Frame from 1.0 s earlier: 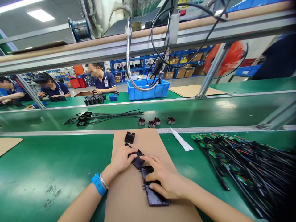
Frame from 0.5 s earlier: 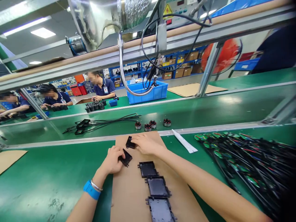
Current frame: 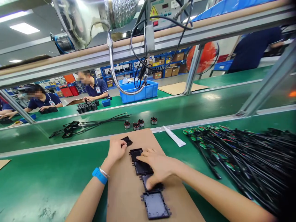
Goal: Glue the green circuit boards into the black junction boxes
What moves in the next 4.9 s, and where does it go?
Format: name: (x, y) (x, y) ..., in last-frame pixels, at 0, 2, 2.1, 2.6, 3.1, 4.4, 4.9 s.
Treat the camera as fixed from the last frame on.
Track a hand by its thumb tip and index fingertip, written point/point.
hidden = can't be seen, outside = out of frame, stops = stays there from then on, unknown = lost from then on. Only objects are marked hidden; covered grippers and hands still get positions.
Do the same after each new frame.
black junction box: (127, 141) hidden hidden hidden hidden hidden (130, 148)
black junction box: (143, 167) hidden hidden hidden hidden (137, 170) (137, 170)
black junction box: (152, 183) hidden hidden hidden hidden (144, 186) (144, 186)
round green circuit board with cables: hidden (260, 159) (250, 183) (274, 157) (200, 140) (138, 130) (126, 128)
round green circuit board with cables: hidden (218, 151) (198, 166) (210, 150) (172, 139) (128, 135) (118, 130)
round green circuit board with cables: hidden (221, 153) (202, 171) (197, 163) (153, 146) (119, 152) (109, 139)
round green circuit board with cables: hidden (223, 153) (205, 174) (181, 180) (139, 153) (107, 174) (98, 153)
round green circuit board with cables: hidden (212, 150) (195, 172) (156, 192) (130, 156) (89, 202) (82, 173)
left hand: (127, 145)/(126, 143) (200, 178)/(188, 147) (254, 212)/(222, 156) (213, 199)/(192, 166) (176, 174)/(162, 144) unknown
right hand: (149, 190)/(137, 161) (266, 169)/(256, 151) (249, 192)/(242, 173) (254, 200)/(249, 132) (226, 173)/(222, 170) (163, 139)/(159, 142) (145, 132)/(144, 135)

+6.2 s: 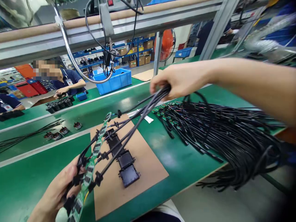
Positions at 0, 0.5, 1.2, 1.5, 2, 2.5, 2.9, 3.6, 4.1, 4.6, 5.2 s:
round green circuit board with cables: (108, 117) (129, 137) (115, 133) (111, 134) stops
round green circuit board with cables: (103, 130) (130, 148) (128, 153) (128, 153) (128, 153) (121, 148) (115, 141) stops
round green circuit board with cables: (97, 149) (128, 161) (124, 163) (124, 163) (124, 163) (124, 163) (124, 163) (124, 163) (120, 158) (121, 151) (120, 150)
round green circuit board with cables: (89, 174) (124, 173) (116, 166) stops
round green circuit board with cables: (77, 207) (126, 190) hidden hidden hidden hidden hidden hidden hidden hidden (130, 201)
left hand: (75, 165)/(87, 160) (115, 168)/(117, 166) (88, 145)/(87, 155) (89, 149)/(87, 159) (95, 149)/(96, 150) (102, 153)/(105, 153) (98, 148)/(100, 149) (107, 160)/(108, 160) (107, 164)/(110, 164) (109, 158)/(111, 158) (108, 157)/(109, 156)
right hand: (155, 83)/(158, 91) (135, 134)/(132, 133) (123, 129)/(122, 125) (120, 128)/(121, 131) (121, 132)/(122, 134) (125, 148)/(125, 141) (123, 134)/(124, 136) (123, 148)/(123, 147) (125, 158)/(123, 151) (129, 141)/(130, 145) (130, 143)/(130, 145)

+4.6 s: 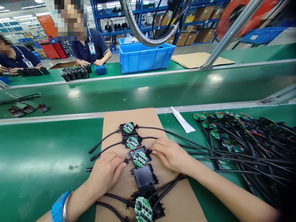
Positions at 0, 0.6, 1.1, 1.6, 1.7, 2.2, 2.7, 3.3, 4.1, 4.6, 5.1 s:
round green circuit board with cables: (143, 210) (143, 210) outside (151, 192) (148, 183) (146, 176) stops
round green circuit board with cables: hidden outside outside (142, 210) (145, 212) outside (161, 221) (147, 211) hidden hidden hidden
white glue tube: (183, 121) (183, 121) (183, 121) (183, 121) (183, 121) (183, 121) (183, 121) (183, 121) hidden hidden (134, 141)
left hand: (123, 163)/(124, 162) (121, 161)/(122, 159) outside/(132, 203) (133, 191)/(134, 186) (135, 194)/(134, 184) (129, 186)/(131, 180) outside (123, 206)/(125, 203) unknown
right hand: (154, 150)/(153, 154) (156, 153)/(153, 155) (148, 221)/(143, 213) (163, 191)/(164, 182) (162, 181)/(164, 180) (161, 171)/(159, 172) (176, 186)/(180, 195) (178, 190)/(179, 193) unknown

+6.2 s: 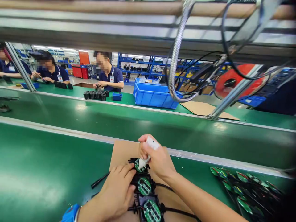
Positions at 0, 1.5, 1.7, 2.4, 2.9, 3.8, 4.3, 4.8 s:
white glue tube: (149, 150) (158, 161) (158, 159) (160, 175) (158, 175) (160, 171) (164, 197) (175, 211)
left hand: (132, 187)/(139, 173) (129, 183)/(136, 171) (129, 183)/(136, 170) (130, 195)/(137, 196) (129, 194)/(137, 198) (130, 195)/(136, 200) outside outside
right hand: (145, 141)/(142, 142) (152, 154)/(152, 163) (153, 151)/(152, 160) (158, 159)/(159, 173) (153, 164)/(155, 177) (155, 161)/(157, 172) (164, 186)/(166, 201) (173, 196)/(179, 216)

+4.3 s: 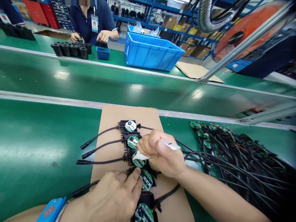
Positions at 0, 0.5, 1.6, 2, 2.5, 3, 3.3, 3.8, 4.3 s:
white glue tube: (155, 149) (165, 158) (170, 182) (182, 192) (184, 181) outside hidden hidden hidden
left hand: (137, 201)/(142, 179) (131, 199)/(141, 178) (140, 217)/(147, 203) (141, 220)/(147, 202) (139, 218)/(146, 203) outside outside outside outside
right hand: (159, 142)/(159, 154) (170, 151)/(171, 165) (173, 173)/(172, 184) (185, 183)/(184, 195) (183, 174)/(181, 185) outside outside unknown

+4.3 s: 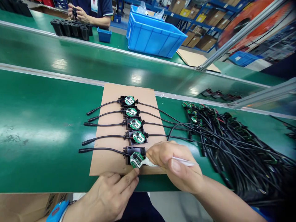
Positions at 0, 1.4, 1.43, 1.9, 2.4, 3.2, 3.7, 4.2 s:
round green circuit board with cables: (137, 160) hidden hidden (142, 163) (142, 163) (143, 152) (138, 152) (135, 152)
white glue tube: (167, 162) (185, 178) (184, 174) (173, 103) (182, 100) (184, 101) stops
left hand: (126, 190)/(138, 177) (169, 170)/(162, 166) (168, 165)/(160, 161) (158, 148)/(154, 133) (115, 154)/(119, 145) (123, 156)/(125, 162) (125, 153)/(127, 157) (120, 154)/(125, 153)
right hand: (173, 164)/(175, 172) (182, 208)/(189, 201) (186, 208)/(195, 200) (167, 112)/(168, 108) (176, 99)/(179, 96) (167, 164)/(161, 164) (154, 169)/(149, 166) (144, 167)/(138, 158)

